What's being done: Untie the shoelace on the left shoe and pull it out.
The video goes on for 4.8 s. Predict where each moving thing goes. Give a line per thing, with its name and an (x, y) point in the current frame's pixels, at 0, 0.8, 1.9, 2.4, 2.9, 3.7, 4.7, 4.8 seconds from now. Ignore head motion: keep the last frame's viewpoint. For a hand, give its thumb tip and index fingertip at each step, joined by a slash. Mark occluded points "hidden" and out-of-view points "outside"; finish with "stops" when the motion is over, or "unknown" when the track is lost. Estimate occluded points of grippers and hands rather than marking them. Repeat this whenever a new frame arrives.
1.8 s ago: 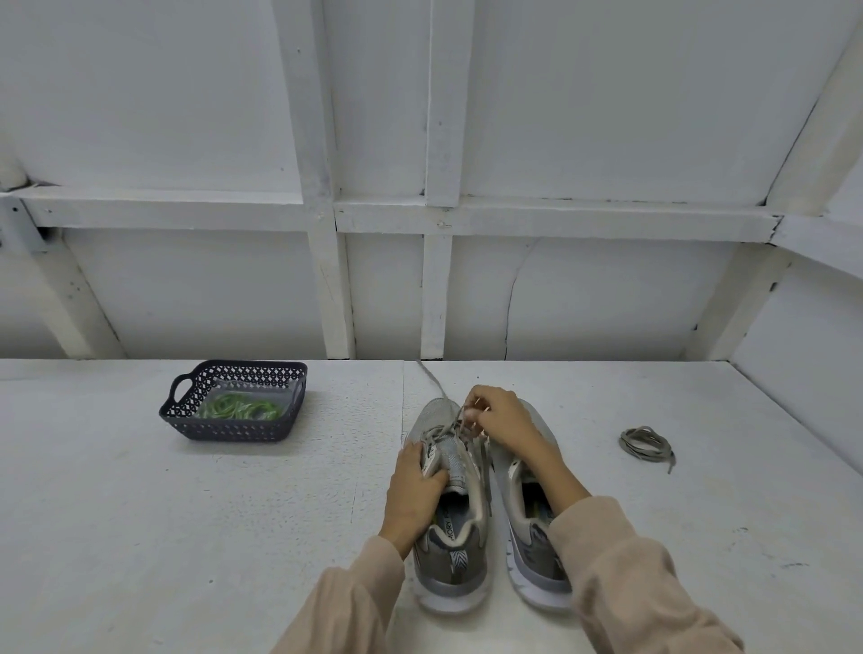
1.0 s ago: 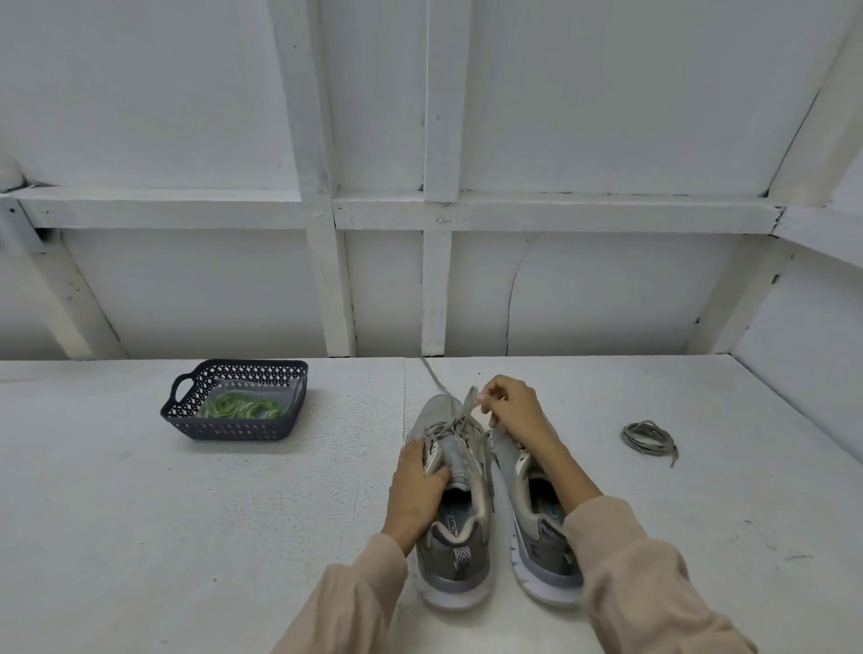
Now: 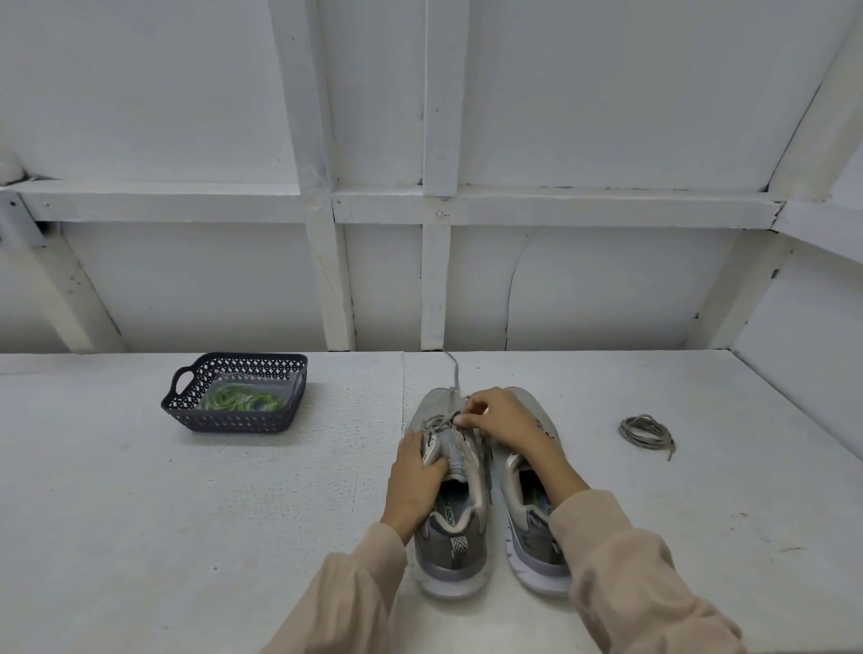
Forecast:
grey shoelace: (452, 421) (449, 422) (461, 413) (470, 404) (454, 420) stops
left hand: (449, 458)/(437, 436) (450, 456)/(438, 433) (444, 458)/(435, 433) (444, 458)/(435, 433) (440, 430)/(442, 430) (426, 405)/(418, 409) (423, 419)/(419, 423) (422, 417)/(419, 422)
right hand: (454, 422)/(467, 428) (456, 422)/(473, 428) (469, 384)/(476, 398) (496, 362)/(493, 372) (465, 421)/(481, 430) (462, 454)/(458, 427) stops

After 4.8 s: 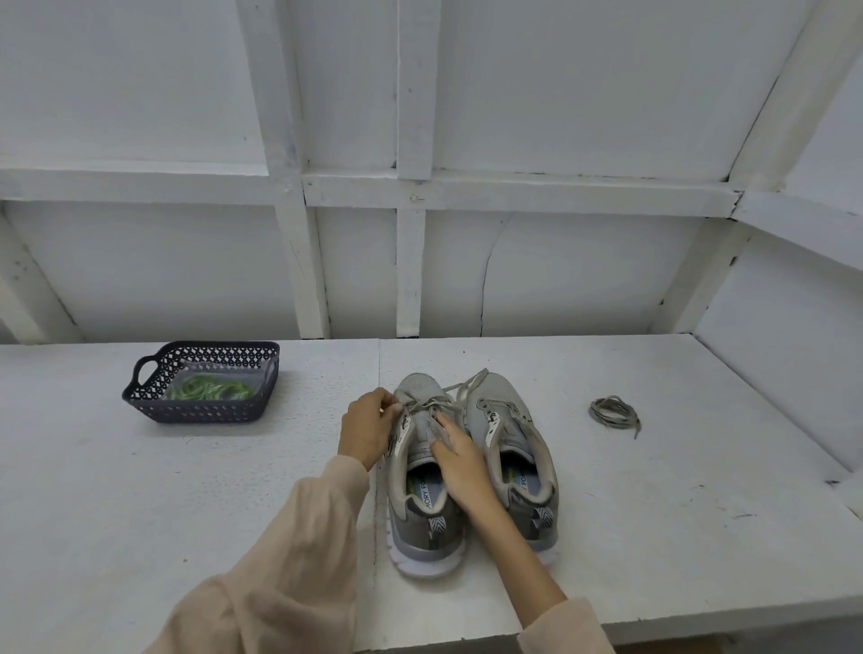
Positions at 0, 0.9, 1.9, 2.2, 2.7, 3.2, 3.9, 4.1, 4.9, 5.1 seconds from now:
left hand: (397, 403)/(395, 407) (385, 388)/(384, 394) (385, 394)/(385, 400) (398, 396)/(397, 402) (383, 378)/(385, 382) (405, 393)/(398, 405) (391, 387)/(378, 397) (429, 412)/(411, 406) (428, 419)/(421, 413) (429, 420)/(418, 418)
right hand: (434, 441)/(436, 412) (433, 441)/(436, 412) (433, 441)/(436, 414) (433, 441)/(436, 414) (434, 441)/(436, 413) (433, 442)/(435, 413) (447, 393)/(440, 380) (449, 407)/(444, 407) (440, 394)/(443, 397) (433, 373)/(436, 377)

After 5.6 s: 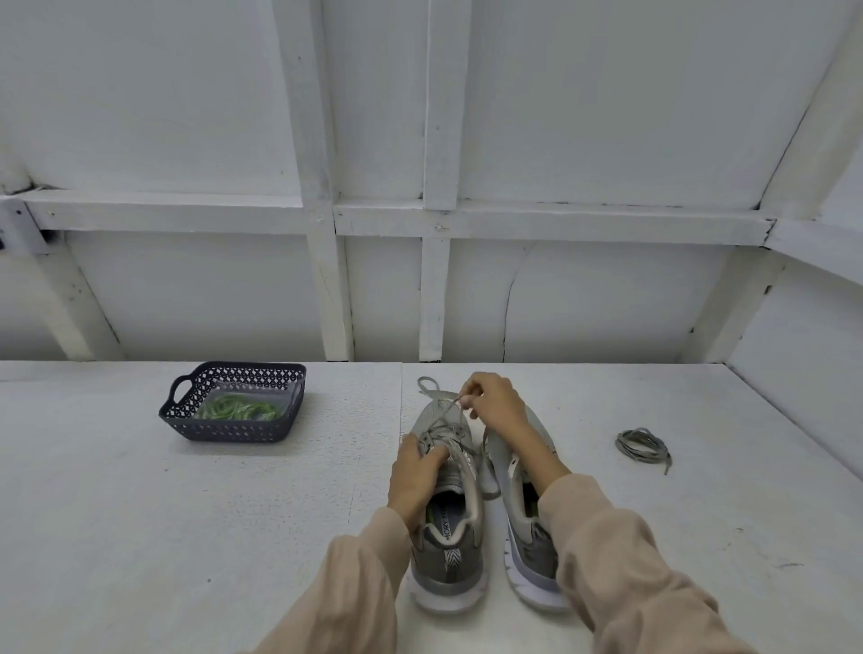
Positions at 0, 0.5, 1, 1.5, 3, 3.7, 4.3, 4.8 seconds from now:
left hand: (447, 449)/(438, 451) (446, 448)/(439, 448) (447, 448)/(438, 449) (446, 447)/(438, 446) (446, 447)/(438, 443) (440, 442)/(436, 448) (422, 413)/(415, 413) (428, 427)/(427, 421)
right hand: (464, 405)/(461, 404) (466, 401)/(471, 407) (454, 424)/(469, 422) (451, 428)/(465, 431) (456, 410)/(468, 420) (471, 412)/(481, 417) (454, 469)/(459, 442) (455, 464)/(468, 433)

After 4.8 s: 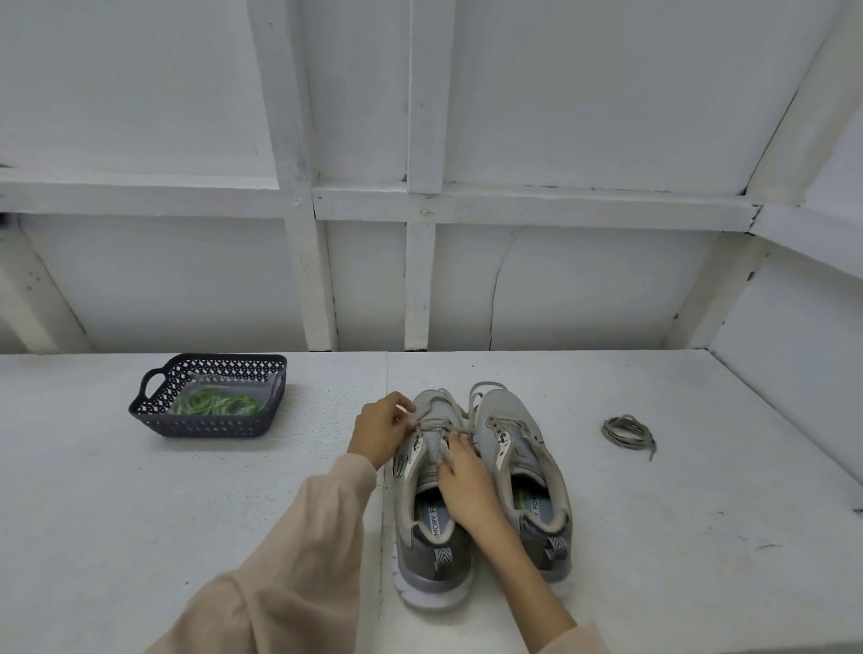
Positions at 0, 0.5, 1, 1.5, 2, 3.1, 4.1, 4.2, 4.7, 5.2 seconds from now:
grey shoelace: (431, 422) (432, 421) (432, 419) (426, 418) (416, 416) (415, 415) (430, 388) (416, 403) (416, 424) (430, 414)
left hand: (415, 419)/(413, 413) (424, 417)/(403, 430) (420, 414)/(402, 426) (398, 396)/(395, 407) (391, 388)/(387, 397) (394, 392)/(389, 406) (423, 378)/(431, 382) (422, 370)/(425, 371) (454, 383)/(480, 378) (453, 379)/(477, 391)
right hand: (442, 456)/(455, 424) (442, 454)/(452, 424) (441, 455)/(451, 426) (441, 455)/(451, 425) (440, 457)/(449, 428) (440, 456)/(450, 427) (431, 394)/(425, 389) (419, 411)/(411, 403) (472, 410)/(466, 421) (431, 418)/(431, 413)

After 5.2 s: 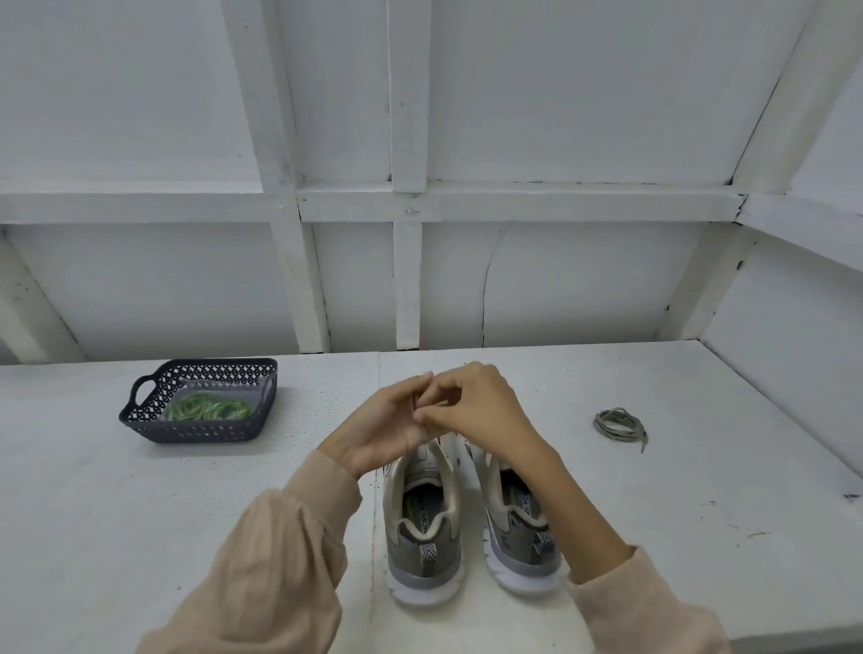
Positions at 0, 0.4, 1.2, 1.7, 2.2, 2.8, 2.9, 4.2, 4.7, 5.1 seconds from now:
grey shoelace: (415, 413) (430, 431) (429, 409) (426, 414) (424, 419) (400, 394) (413, 407) (424, 408) (408, 385) (427, 406)
left hand: (438, 377)/(461, 389) (459, 405)/(495, 411) (455, 396)/(488, 377) (447, 396)/(475, 397) (433, 362)/(490, 402) (387, 334)/(446, 372) (401, 344)/(465, 393) (422, 338)/(489, 416) (392, 321)/(455, 357) (425, 333)/(493, 409)
right hand: (417, 416)/(416, 411) (439, 408)/(427, 404) (444, 428)/(442, 425) (437, 387)/(441, 397) (426, 386)/(427, 395) (432, 408)/(436, 427) (430, 375)/(432, 388) (425, 353)/(431, 360) (423, 432)/(435, 448) (427, 362)/(430, 368)

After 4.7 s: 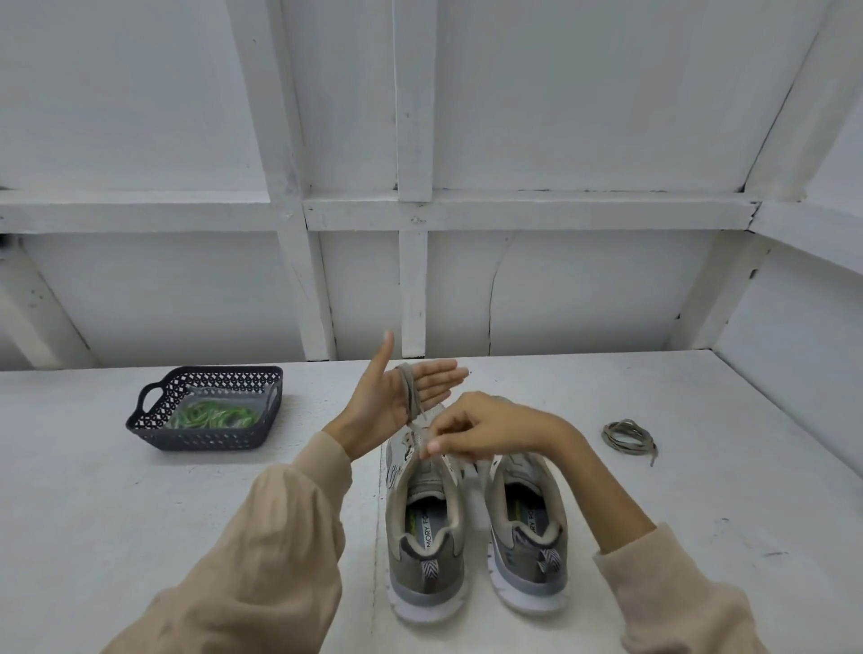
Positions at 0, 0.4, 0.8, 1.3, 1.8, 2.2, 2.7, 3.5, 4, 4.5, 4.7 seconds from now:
grey shoelace: (411, 396) (430, 419) (404, 376) (431, 410) (418, 386) (419, 391) (422, 401) (436, 411) (444, 426) (442, 427) (435, 419)
left hand: (395, 332)/(459, 368) (428, 345)/(497, 423) (378, 307)/(457, 341) (427, 340)/(497, 413) (402, 330)/(455, 343) (406, 345)/(454, 356) (406, 356)/(455, 363) (441, 375)/(471, 373) (444, 367)/(472, 410) (452, 369)/(465, 435) (451, 373)/(443, 425)
right hand: (425, 445)/(438, 461) (430, 374)/(434, 379) (425, 456)/(416, 462) (436, 367)/(443, 385) (424, 434)/(429, 454) (424, 422)/(416, 408) (407, 421)/(428, 392) (435, 415)/(439, 402) (460, 391)/(458, 415) (447, 397)/(456, 419) (440, 390)/(444, 419)

